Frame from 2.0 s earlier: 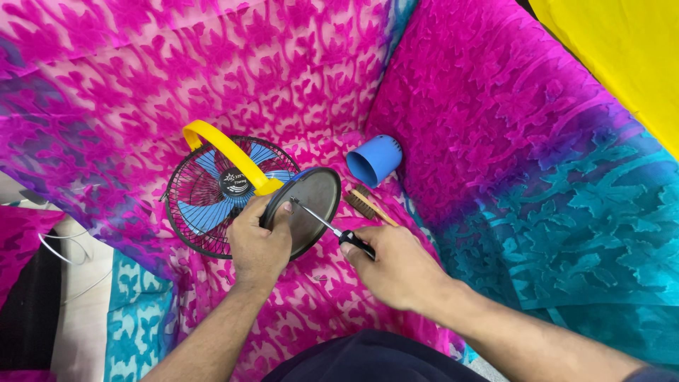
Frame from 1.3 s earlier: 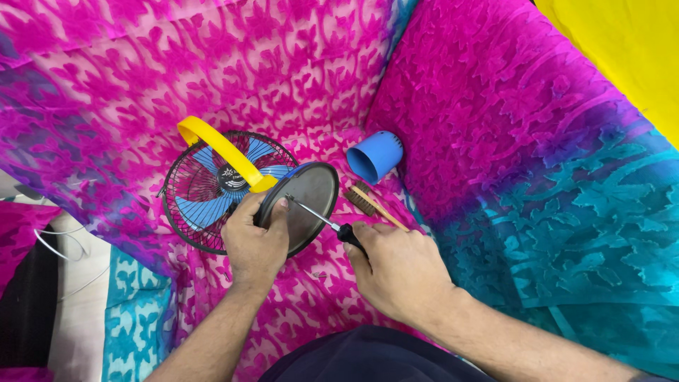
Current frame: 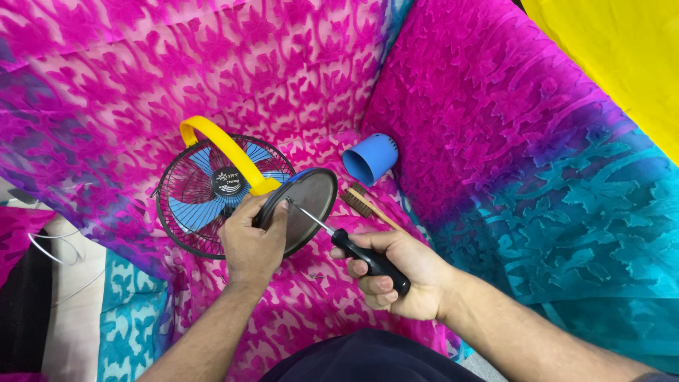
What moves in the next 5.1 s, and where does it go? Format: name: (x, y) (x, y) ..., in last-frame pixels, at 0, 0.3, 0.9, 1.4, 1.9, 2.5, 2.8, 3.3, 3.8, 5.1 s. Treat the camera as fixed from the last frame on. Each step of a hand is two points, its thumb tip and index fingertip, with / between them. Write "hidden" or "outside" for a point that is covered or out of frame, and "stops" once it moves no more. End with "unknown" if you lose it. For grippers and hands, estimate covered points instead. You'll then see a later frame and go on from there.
right hand: (357, 237)/(349, 253) (342, 251)/(352, 252) (352, 238)/(344, 255) (350, 253)/(353, 235) (349, 235)/(349, 251) (349, 229)/(344, 256) (345, 245)/(357, 250) (365, 240)/(338, 245) (357, 257)/(353, 234) (358, 259)/(355, 257)

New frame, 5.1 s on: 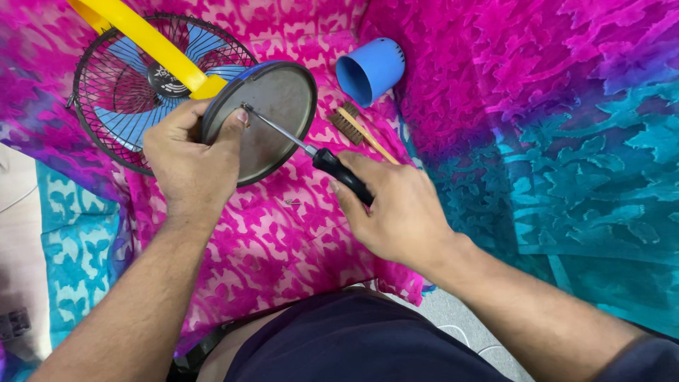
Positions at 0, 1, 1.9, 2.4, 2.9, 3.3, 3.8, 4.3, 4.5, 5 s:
round fan base with yellow arm: (259, 122) (160, 103) (38, 153) outside (8, 132) (10, 101) (48, 92) (98, 95) (131, 94) (135, 90)
black-handled screwdriver: (321, 158) (337, 185) (316, 196) (332, 193) hidden hidden hidden hidden hidden hidden
small metal screw: (246, 107) hidden hidden hidden hidden outside outside (50, 61) (89, 61) (94, 53)
small dark screw: hidden hidden (205, 180) (217, 183) (221, 157) (224, 131) (171, 93) (194, 93) (210, 84) (213, 86)
left hand: (239, 116)/(231, 110) (137, 129)/(121, 115) outside outside outside outside outside (32, 84)/(33, 67) (67, 85)/(74, 72) (95, 100)/(84, 66)
right hand: (330, 186)/(327, 185) (346, 214)/(364, 199) (312, 207)/(310, 183) (221, 188)/(219, 187) (252, 179)/(243, 175) (227, 123)/(225, 129) (178, 95)/(173, 98) (202, 93)/(196, 96) (215, 82)/(207, 84) (218, 81)/(209, 90)

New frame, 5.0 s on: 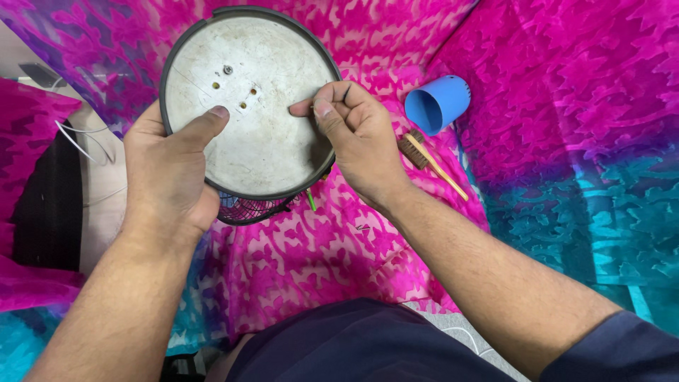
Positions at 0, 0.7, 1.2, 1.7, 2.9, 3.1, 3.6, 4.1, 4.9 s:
round fan base with yellow arm: (251, 103) (256, 104) (256, 105) (259, 106) (246, 110) (245, 110) (250, 113) (243, 116) (232, 121)
small metal screw: (227, 70) (233, 66) (230, 68) (232, 70) (216, 78) (215, 77) (223, 80) (214, 82) (198, 87)
small dark screw: (315, 103) (247, 104) (244, 106) (243, 106) hidden hidden hidden hidden hidden
left hand: (221, 109)/(215, 80) (219, 105)/(217, 76) (220, 108)/(217, 80) (225, 112)/(219, 80) (213, 119)/(204, 87) (211, 118)/(203, 87) (218, 122)/(209, 90) (213, 122)/(205, 96) (217, 126)/(188, 97)
right hand: (319, 99)/(309, 106) (256, 106)/(258, 111) (251, 107)/(252, 114) (247, 103)/(252, 110) (220, 107)/(254, 120) (214, 118)/(255, 120) (226, 106)/(252, 113) (226, 119)/(236, 109) (376, 228)/(385, 214)

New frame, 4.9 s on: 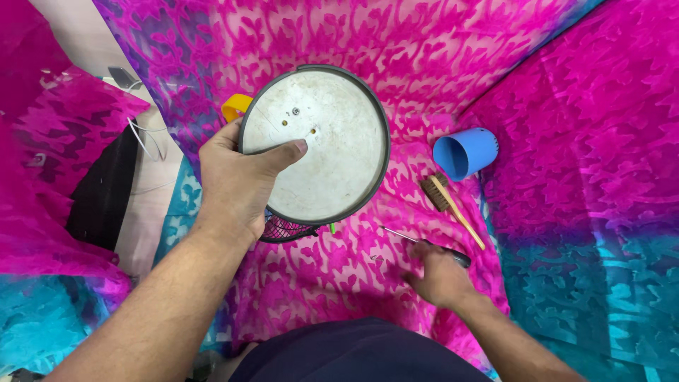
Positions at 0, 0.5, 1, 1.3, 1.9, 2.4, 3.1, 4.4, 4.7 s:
round fan base with yellow arm: (314, 144) (312, 144) (312, 146) (312, 145) (314, 146) (319, 151) (321, 147) (326, 135) (321, 128)
black-handled screwdriver: (426, 245) (426, 245) (428, 251) (436, 251) (434, 161) (396, 159) (393, 174) (407, 159) (412, 164)
small metal screw: (295, 111) (292, 113) (292, 114) (292, 113) (294, 114) (301, 118) (301, 114) (308, 104) (303, 98)
small dark screw: hidden hidden hidden hidden hidden hidden (309, 142) (324, 123) (327, 134)
left hand: (302, 147)/(282, 117) (300, 147)/(279, 119) (300, 149)/(279, 120) (300, 147)/(279, 119) (303, 148)/(282, 121) (308, 152)/(287, 123) (309, 149)/(287, 118) (313, 136)/(299, 109) (307, 130)/(291, 102)
right hand: (405, 265)/(416, 254) (372, 273)/(376, 233) (425, 269)/(436, 243) (435, 261)/(444, 255) (443, 195)/(457, 168) (423, 194)/(430, 168) (425, 202)/(432, 177) (437, 193)/(453, 169) (445, 197)/(459, 166)

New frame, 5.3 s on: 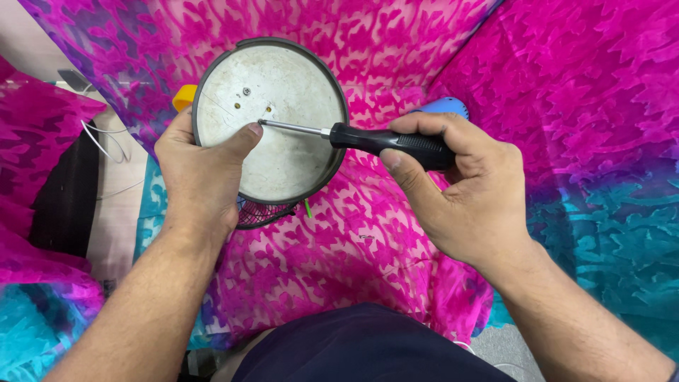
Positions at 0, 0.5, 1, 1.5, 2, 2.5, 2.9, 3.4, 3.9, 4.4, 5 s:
round fan base with yellow arm: (271, 121) (273, 131) (277, 136) (282, 140) (282, 144) (282, 145) (285, 149) (282, 151) (279, 155) (270, 155) (268, 158)
black-handled screwdriver: (341, 135) (339, 131) (346, 129) (354, 131) (352, 140) (358, 144) (356, 141) (353, 143) (344, 148) (324, 150) (325, 148)
small metal screw: (246, 91) (254, 97) (262, 102) (269, 106) (270, 109) (270, 109) (273, 113) (273, 115) (267, 118) (250, 122) (249, 124)
small dark screw: (261, 121) (264, 128) (271, 133) (277, 136) (276, 140) (276, 141) (278, 143) (277, 144) (267, 147) (247, 152) (248, 154)
left hand: (257, 126)/(237, 98) (262, 133)/(244, 106) (270, 138)/(252, 112) (273, 141)/(258, 117) (270, 145)/(258, 115) (269, 145)/(258, 117) (273, 148)/(262, 118) (271, 149)/(261, 121) (269, 149)/(256, 126) (256, 153)/(241, 130) (255, 155)/(239, 130)
right hand: (386, 156)/(394, 126) (380, 154)/(399, 125) (390, 138)/(419, 125) (405, 136)/(425, 132) (407, 146)/(427, 142) (411, 150)/(433, 151) (403, 156)/(435, 140) (398, 149)/(430, 146) (387, 167)/(413, 136) (375, 175)/(395, 129) (378, 160)/(410, 145)

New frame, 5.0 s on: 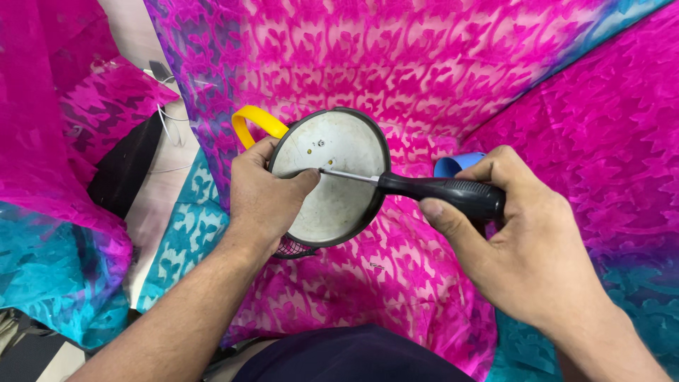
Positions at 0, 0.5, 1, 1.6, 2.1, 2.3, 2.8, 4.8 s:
round fan base with yellow arm: (328, 176) (329, 174) (331, 173) (333, 163) (342, 165) (339, 160) (339, 169) hidden
black-handled screwdriver: (389, 183) (390, 183) (397, 182) (399, 179) (406, 174) (403, 171) (406, 172) (387, 237)
small metal screw: (320, 143) (321, 141) (324, 140) (325, 130) (338, 130) (334, 126) (336, 134) hidden
small dark screw: (321, 170) (324, 168) (329, 169) (329, 160) (341, 159) (344, 155) (347, 162) hidden
left hand: (318, 171)/(310, 146) (319, 168)/(310, 146) (320, 168)/(313, 145) (328, 165)/(313, 138) (335, 159)/(324, 131) (333, 158)/(322, 130) (332, 162)/(325, 138) unknown
right hand: (436, 205)/(466, 200) (430, 199)/(454, 189) (446, 194)/(461, 201) (444, 201)/(467, 213) (453, 192)/(470, 201) (435, 196)/(466, 164) (445, 185)/(473, 179) (337, 281)/(339, 245)

